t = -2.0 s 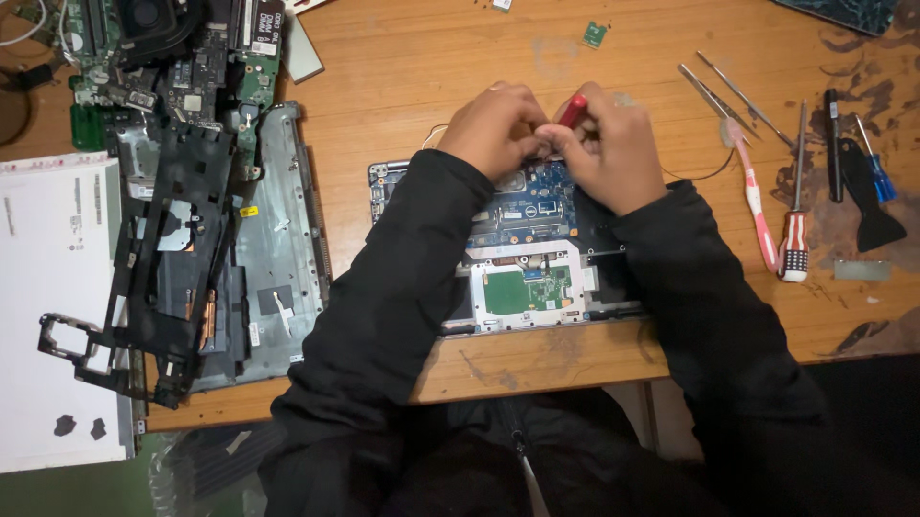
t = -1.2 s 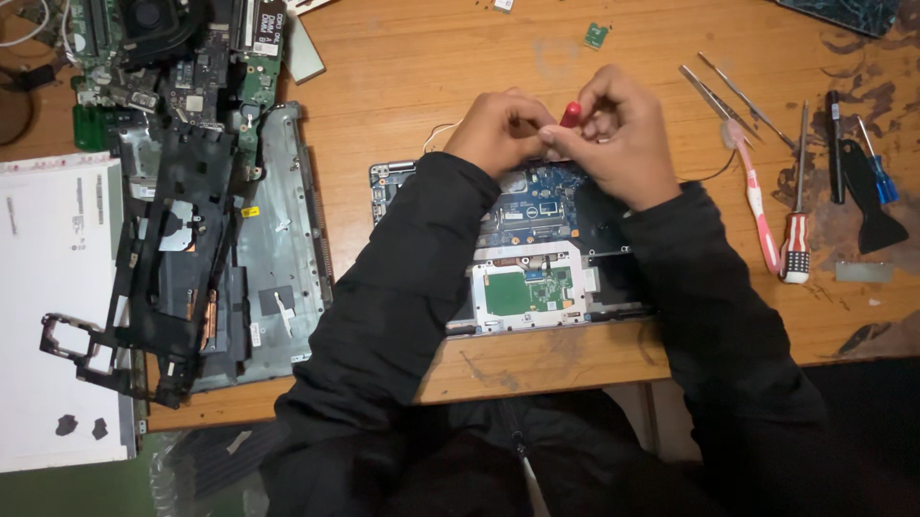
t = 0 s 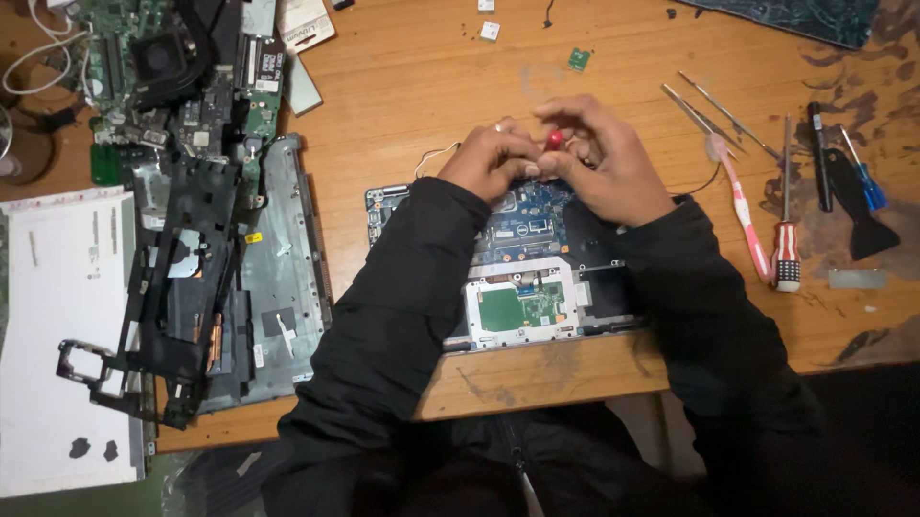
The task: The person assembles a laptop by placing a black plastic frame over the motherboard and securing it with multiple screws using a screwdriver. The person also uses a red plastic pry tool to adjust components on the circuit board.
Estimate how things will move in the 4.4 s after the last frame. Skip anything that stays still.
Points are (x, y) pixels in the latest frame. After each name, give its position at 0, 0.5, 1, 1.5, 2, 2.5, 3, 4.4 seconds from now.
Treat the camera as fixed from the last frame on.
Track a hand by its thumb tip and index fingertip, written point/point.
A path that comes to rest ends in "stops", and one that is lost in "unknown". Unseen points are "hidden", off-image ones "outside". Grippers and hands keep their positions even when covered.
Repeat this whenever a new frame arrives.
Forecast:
small red-handled screwdriver: (553, 142) (547, 144) (539, 145) (546, 144) (547, 147) (636, 116) (693, 241) (676, 238)
left hand: (534, 171)/(541, 158) (537, 169)/(539, 162) (532, 173)/(539, 163) (532, 171)/(546, 162) (531, 171)/(541, 163) (510, 125)/(534, 117) (505, 185)/(524, 177) outside
right hand: (548, 157)/(550, 130) (530, 156)/(554, 142) (547, 152)/(549, 137) (544, 151)/(546, 141) (539, 158)/(536, 153) (645, 115)/(652, 102) (710, 237)/(716, 231) (660, 245)/(678, 226)

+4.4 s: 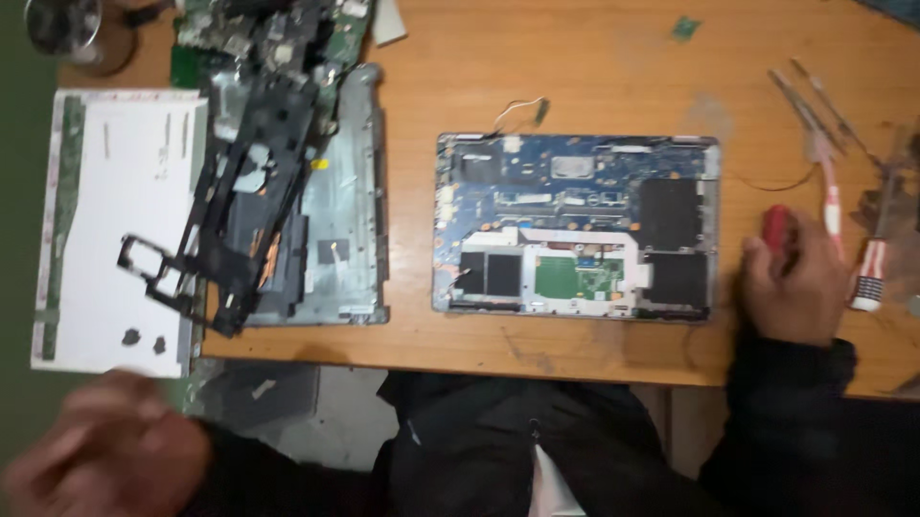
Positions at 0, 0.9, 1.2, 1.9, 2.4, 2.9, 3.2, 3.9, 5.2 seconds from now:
small red-handled screwdriver: (775, 241) (802, 246) stops
black plastic laptop frame: (241, 205) (241, 205) (241, 205) (241, 205) (241, 205) (258, 182) (256, 181) (256, 175) (552, 216)
left hand: (126, 417)/(97, 399) (358, 270)/(343, 261) (360, 261)/(344, 253) (337, 275)/(328, 269) (332, 275)/(326, 268) (296, 251)/(244, 232) (281, 248)/(245, 230) (277, 229)/(267, 227) (476, 248)/(496, 234)
right hand: (762, 244)/(791, 226) (773, 308)/(785, 307) (786, 314)/(791, 318) (807, 324)/(813, 332) (802, 319)/(807, 323) (791, 320)/(798, 323) (793, 321)/(797, 323) (793, 313)/(796, 322) (674, 390)/(670, 321)

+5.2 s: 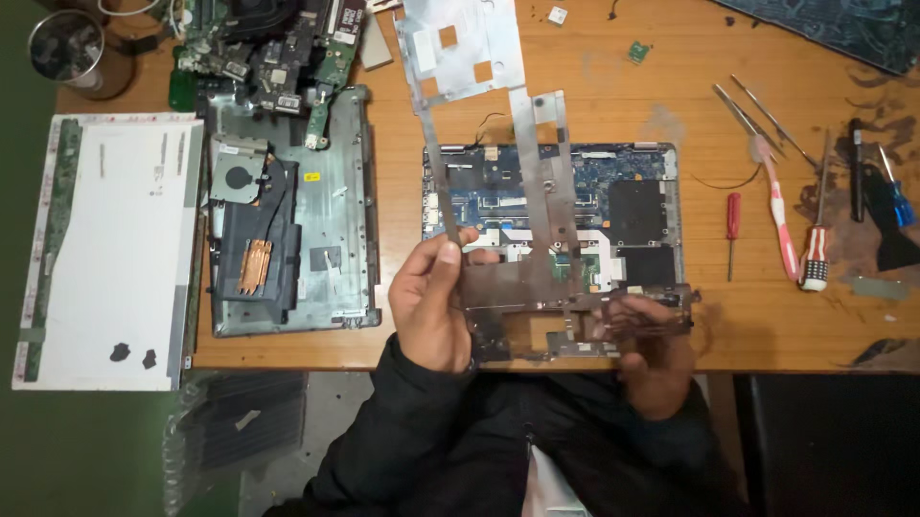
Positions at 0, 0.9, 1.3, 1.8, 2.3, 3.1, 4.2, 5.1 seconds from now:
black plastic laptop frame: (510, 215) (582, 316) (617, 284) (617, 219) (560, 237) (548, 245) (546, 241) (550, 236)
left hand: (447, 250)/(463, 238) (546, 295)/(576, 274) (553, 331)/(602, 328) (448, 303)/(440, 282) (426, 322)/(425, 311) (431, 326)/(428, 317) (439, 312)/(432, 306) (483, 218)/(464, 174)
right hand: (637, 362)/(626, 304) (689, 308)/(766, 259) (687, 307)/(734, 267) (672, 317)/(711, 266) (639, 311)/(645, 256) (633, 309)/(624, 253) (623, 312)/(611, 264) (618, 308)/(608, 265)

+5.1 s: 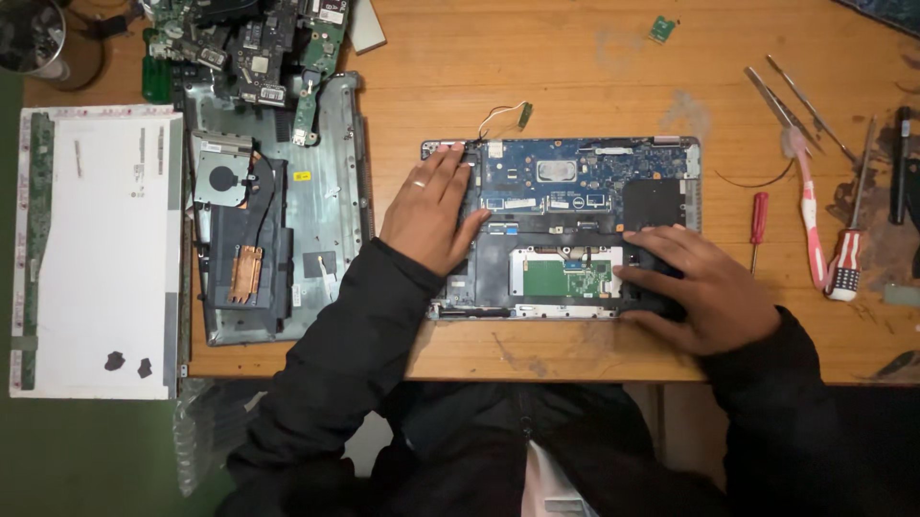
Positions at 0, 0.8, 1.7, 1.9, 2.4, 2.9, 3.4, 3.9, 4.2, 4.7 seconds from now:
left hand: (484, 213)/(464, 165) (467, 188)/(463, 159) (475, 196)/(464, 151) (473, 200)/(462, 149) (479, 214)/(461, 150) (478, 211)/(463, 153) (472, 208)/(456, 142) (483, 220)/(461, 142) (479, 218)/(457, 145) (488, 239)/(463, 157)
right hand: (627, 316)/(618, 270) (629, 323)/(620, 273) (655, 315)/(643, 271) (644, 316)/(638, 272) (629, 320)/(626, 283) (630, 323)/(624, 285) (627, 327)/(618, 280) (615, 325)/(610, 278) (701, 271)/(714, 242) (709, 281)/(721, 266)

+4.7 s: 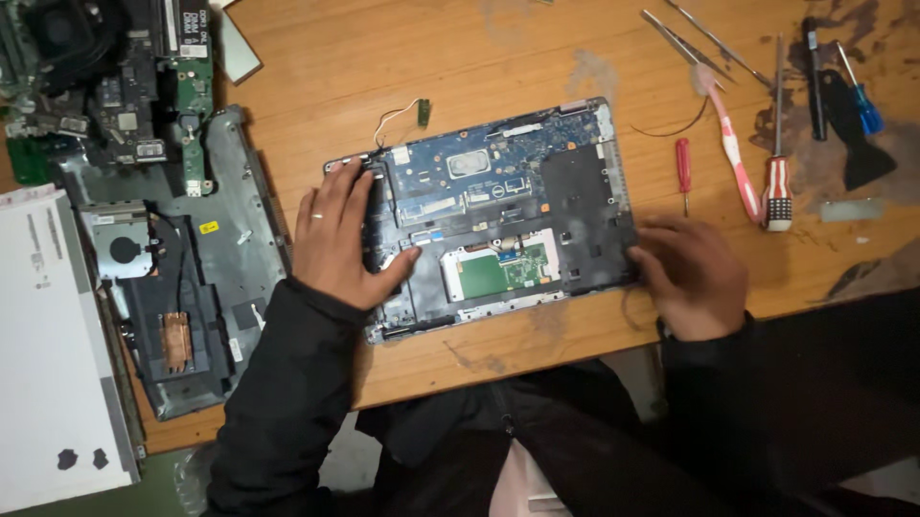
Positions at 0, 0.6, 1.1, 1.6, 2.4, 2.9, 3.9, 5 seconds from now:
black plastic laptop frame: (484, 236) (483, 238) (488, 233) (489, 234) (478, 235) (469, 243) (430, 255) (426, 252)
left hand: (413, 252)/(365, 174) (391, 247)/(363, 175) (406, 247)/(386, 191) (492, 343)/(484, 284) (497, 345)/(464, 277) (426, 354)/(392, 311) (364, 190)/(343, 185) (365, 201)/(340, 178)
right hand: (640, 248)/(647, 232) (614, 273)/(625, 243) (625, 253)/(629, 238) (627, 252)/(632, 239) (610, 262)/(624, 244) (487, 289)/(486, 248) (406, 216)/(377, 173) (419, 214)/(375, 168)

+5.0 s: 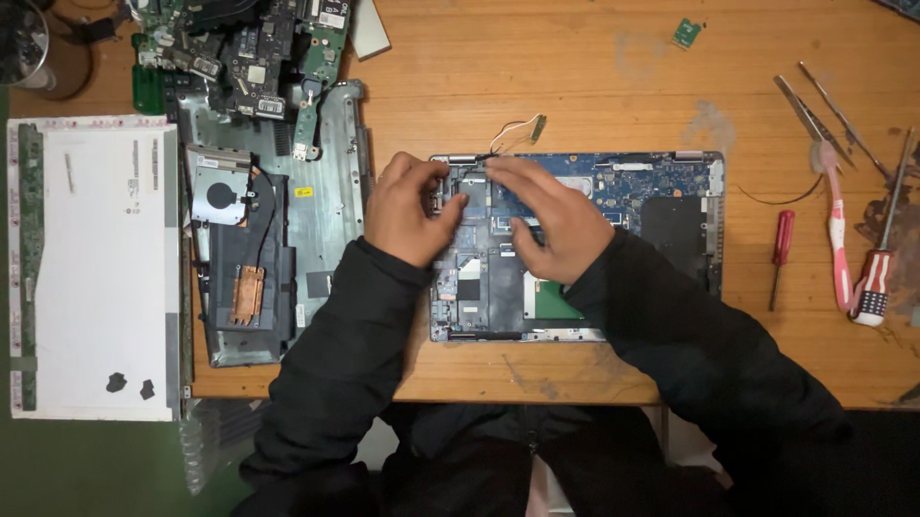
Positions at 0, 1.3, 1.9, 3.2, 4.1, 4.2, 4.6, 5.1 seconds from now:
left hand: (462, 200)/(444, 173) (457, 196)/(446, 173) (457, 200)/(449, 170) (459, 202)/(449, 167) (459, 209)/(460, 174) (459, 209)/(460, 174) (455, 206)/(459, 173) (455, 221)/(447, 174)
right hand: (519, 226)/(492, 173) (476, 206)/(472, 186) (477, 209)/(468, 195) (481, 194)/(474, 189) (521, 209)/(486, 179) (518, 209)/(485, 179) (511, 215)/(468, 173) (525, 199)/(488, 175)

